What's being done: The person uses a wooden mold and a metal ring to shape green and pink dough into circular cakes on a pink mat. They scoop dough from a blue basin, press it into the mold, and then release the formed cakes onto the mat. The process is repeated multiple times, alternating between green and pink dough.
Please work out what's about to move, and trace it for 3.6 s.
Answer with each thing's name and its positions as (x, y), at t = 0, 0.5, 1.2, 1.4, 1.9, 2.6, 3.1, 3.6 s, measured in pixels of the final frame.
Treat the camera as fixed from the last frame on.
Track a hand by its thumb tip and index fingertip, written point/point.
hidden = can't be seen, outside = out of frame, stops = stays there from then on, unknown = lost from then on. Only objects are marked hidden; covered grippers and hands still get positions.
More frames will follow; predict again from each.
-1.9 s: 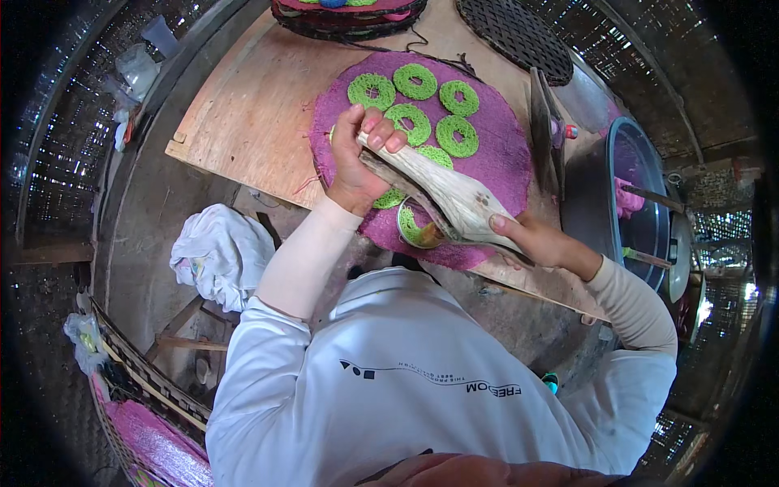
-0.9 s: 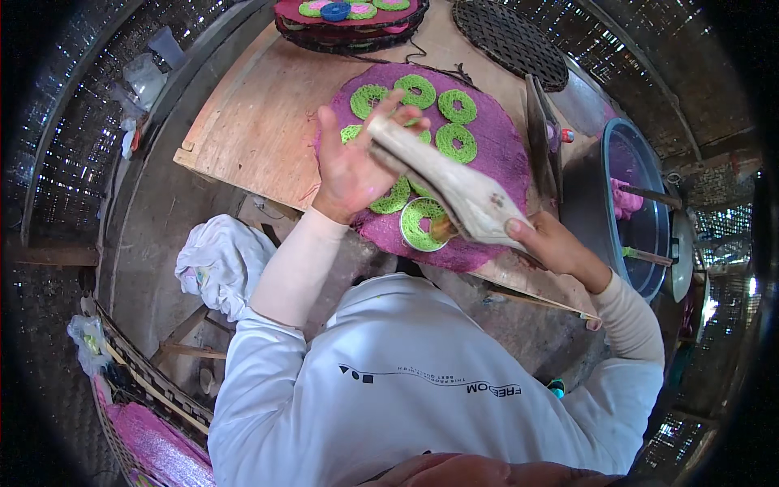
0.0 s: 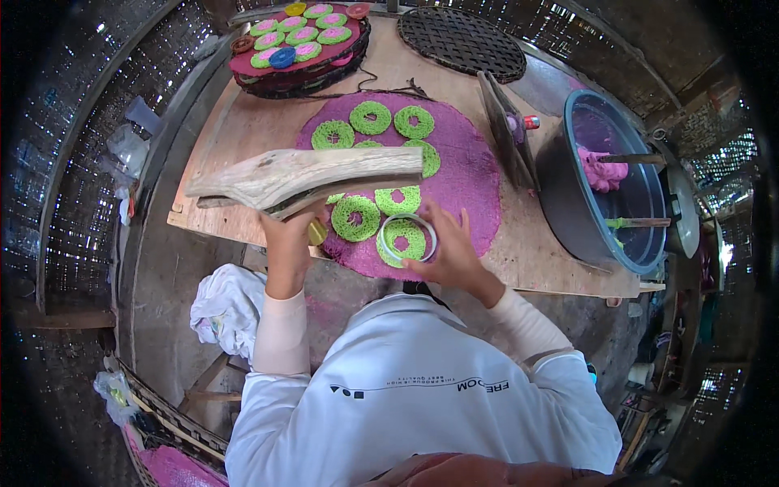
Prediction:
wooden press plunger with white piston: (280, 177) (267, 176) (463, 269) (509, 243) (689, 283) (638, 123) (576, 109) (533, 92)
wooden press mold with brass barrel: (290, 209) (282, 207) (401, 239) (434, 244) (484, 244) (621, 171) (576, 170) (547, 149)
white metal ring: (408, 240) (446, 200) stops
wooden-handled spatula for green dough: (635, 223) (635, 223) (635, 223) (635, 223) (633, 225) (631, 228) (663, 209) (620, 223)
left hand: (321, 202)/(313, 186) (309, 189)/(299, 177) (444, 270)/(472, 233) (435, 233)/(441, 213) (492, 280)/(509, 241) (634, 144)/(626, 113) (584, 162)/(575, 148) (545, 147)/(551, 127)
right hand: (409, 265)/(428, 203) (441, 221)/(466, 169) (536, 55)/(498, 55) (517, 132)/(530, 98) (748, 268)/(752, 255) (615, 231)/(615, 224) (661, 217)/(659, 213) (608, 245)/(612, 221)

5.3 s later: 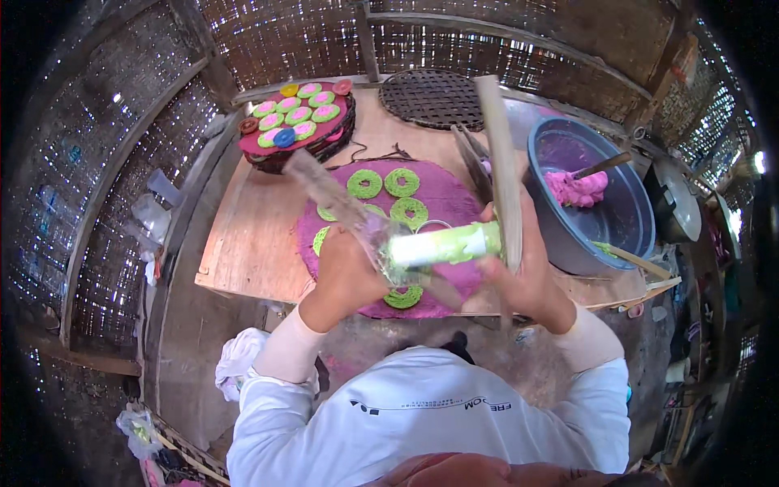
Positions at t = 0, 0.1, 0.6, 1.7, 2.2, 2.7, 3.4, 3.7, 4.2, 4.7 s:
wooden press plunger with white piston: (493, 237) (468, 242) (407, 247) (497, 165) (453, 214) (380, 241) (391, 250) (383, 242) (377, 260) (360, 232)
wooden press mold with brass barrel: (383, 250) (395, 271) (376, 262) (469, 170) (421, 231) (369, 269) (381, 274) (368, 261) (368, 281) (333, 253)
round pink mat with green cakes: (392, 231) (392, 231) (392, 231) (378, 253) (367, 249) stops
left hand: (419, 267)/(404, 238) (414, 290)/(405, 260) (388, 272)/(374, 248) (290, 275)/(294, 280) (303, 169)/(303, 149) (263, 221)/(287, 216) (292, 226)/(303, 239) (284, 216)/(296, 235) (282, 235)/(293, 252) (377, 256)/(360, 218)
right hand: (485, 263)/(502, 183) (451, 287)/(477, 179) (431, 295)/(405, 285) (481, 209)/(468, 201) (474, 278)/(453, 258) (419, 237)/(433, 273) (421, 247)/(442, 266) (417, 247)/(450, 251) (406, 260)/(448, 265) (395, 224)/(403, 256)

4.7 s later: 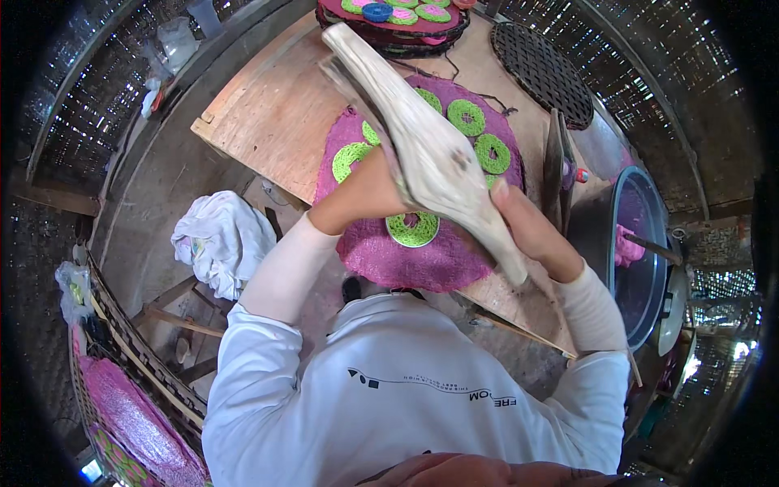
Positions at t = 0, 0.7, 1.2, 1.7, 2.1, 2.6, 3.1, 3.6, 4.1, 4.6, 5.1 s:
wooden press plunger with white piston: (438, 164) (291, 137) (292, 131) (283, 129) (278, 135) (247, 139) (258, 147) (457, 261) (567, 367) (660, 265) (680, 217)
wooden press mold with brass barrel: (392, 170) (295, 178) (295, 171) (285, 168) (281, 172) (261, 177) (266, 188) (385, 207) (452, 274) (583, 288) (656, 248)
white metal ring: (413, 223) (413, 223) (413, 223) (414, 220) (415, 220) (357, 222) (361, 217) stops
wooden-handled spatula for green dough: (634, 365) (634, 365) (634, 365) (634, 365) (634, 365) (634, 365) (634, 365) (634, 365) (634, 365) (634, 365) (633, 340)
left hand: (443, 204)/(447, 148) (334, 178)/(323, 158) (333, 173)/(323, 152) (321, 172)/(315, 152) (316, 176)/(311, 157) (296, 168)/(287, 158) (298, 171)/(283, 150) (430, 258)/(460, 212) (432, 289)/(450, 267) (595, 300)/(609, 270) (669, 239)/(669, 208)
right hand: (487, 182)/(467, 218) (407, 239)/(400, 220) (416, 245)/(405, 228) (417, 245)/(433, 183) (414, 249)/(428, 183) (367, 248)/(370, 186) (385, 226)/(390, 201) (558, 70)/(518, 63) (537, 355)/(585, 349) (705, 296)/(701, 289) (618, 326)/(619, 324)

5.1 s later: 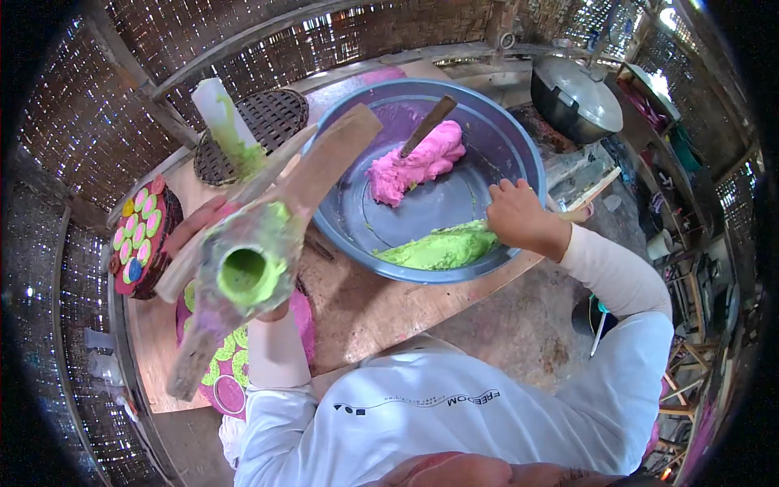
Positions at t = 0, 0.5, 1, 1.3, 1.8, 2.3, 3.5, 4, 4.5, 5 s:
wooden press plunger with white piston: (250, 180) (285, 175) (283, 174) (274, 167) (252, 188) (159, 223) (214, 351) (243, 367) (179, 400) (189, 388)
wooden press mold with brass barrel: (247, 268) (327, 234) (327, 229) (315, 220) (315, 227) (197, 246) (125, 348) (166, 356) (198, 413) (214, 403)
wooden-handled spatula for green dough: (517, 219) (477, 223) (471, 239) (491, 251) (391, 234) (271, 276) (490, 227) stops
left hand: (250, 233)/(212, 225) (267, 195)/(313, 199) (275, 190)/(311, 196) (293, 206)/(265, 177) (306, 210)/(291, 205) (213, 240)/(197, 234) (145, 364)/(138, 341) (180, 354)/(168, 344) (214, 419)/(196, 403) (227, 406)/(214, 395)
right hand: (496, 221)/(498, 214) (474, 229)/(482, 229) (456, 255)/(466, 254) (501, 257)/(502, 250) (383, 239)/(384, 221) (337, 286)/(336, 260) (299, 286)/(287, 286) (240, 358)/(216, 333) (204, 441)/(153, 352) (217, 420)/(162, 356)

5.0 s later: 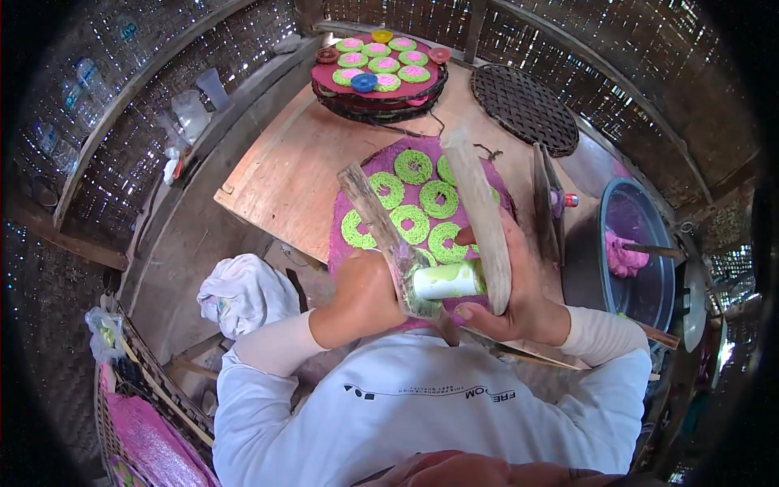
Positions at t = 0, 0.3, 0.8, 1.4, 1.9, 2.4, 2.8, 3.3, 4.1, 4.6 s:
wooden press plunger with white piston: (484, 262) (474, 272) (434, 220) (396, 228) (377, 240) (396, 238) (369, 234) (420, 232) (256, 203) (246, 201)
wooden press mold with brass barrel: (411, 280) (419, 287) (397, 248) (357, 265) (353, 268) (373, 266) (345, 254) (392, 262) (276, 246) (265, 243)
left hand: (435, 298)/(421, 274) (434, 314)/(432, 273) (421, 271)/(413, 224) (220, 219)/(266, 128) (257, 212)/(267, 180) (279, 205)/(291, 190) (256, 192)/(269, 181) (287, 230)/(315, 176) (301, 247)/(294, 235) (290, 245)/(283, 234)
right hand: (459, 312)/(491, 207) (450, 326)/(475, 229) (474, 283)/(445, 256) (467, 252)/(445, 259) (432, 258)/(429, 268) (442, 254)/(455, 267) (415, 260)/(439, 266) (450, 251)/(457, 266) (372, 297)/(372, 284) (371, 298)/(376, 240)

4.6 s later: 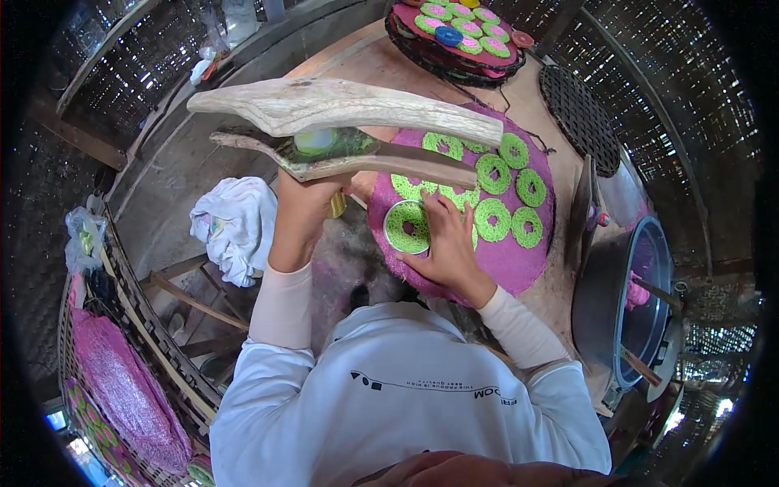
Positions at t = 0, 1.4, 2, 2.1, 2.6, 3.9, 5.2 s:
wooden press plunger with white piston: (310, 107) (506, 259) (592, 172) (592, 172) (575, 271) (488, 247) (510, 238)
wooden press mold with brass barrel: (319, 162) (467, 260) (573, 169) (572, 168) (559, 256) (459, 257) (479, 242)
white metal ring: (408, 226) (447, 261) stops
round pink mat with green cakes: (460, 203) (460, 203) (463, 202) (463, 202) (460, 206) (480, 214) (480, 214)
left hand: (348, 172)/(344, 157) (480, 263)/(487, 233) (434, 283)/(436, 292) (439, 276)/(440, 281) (385, 207)/(383, 202) (395, 133)/(409, 162) (458, 219)/(484, 168)
right hand: (403, 254)/(429, 194) (530, 324)/(512, 287) (564, 200)/(562, 195) (565, 200)/(561, 197) (537, 305)/(529, 292) (510, 262)/(501, 289) (533, 267)/(530, 286)

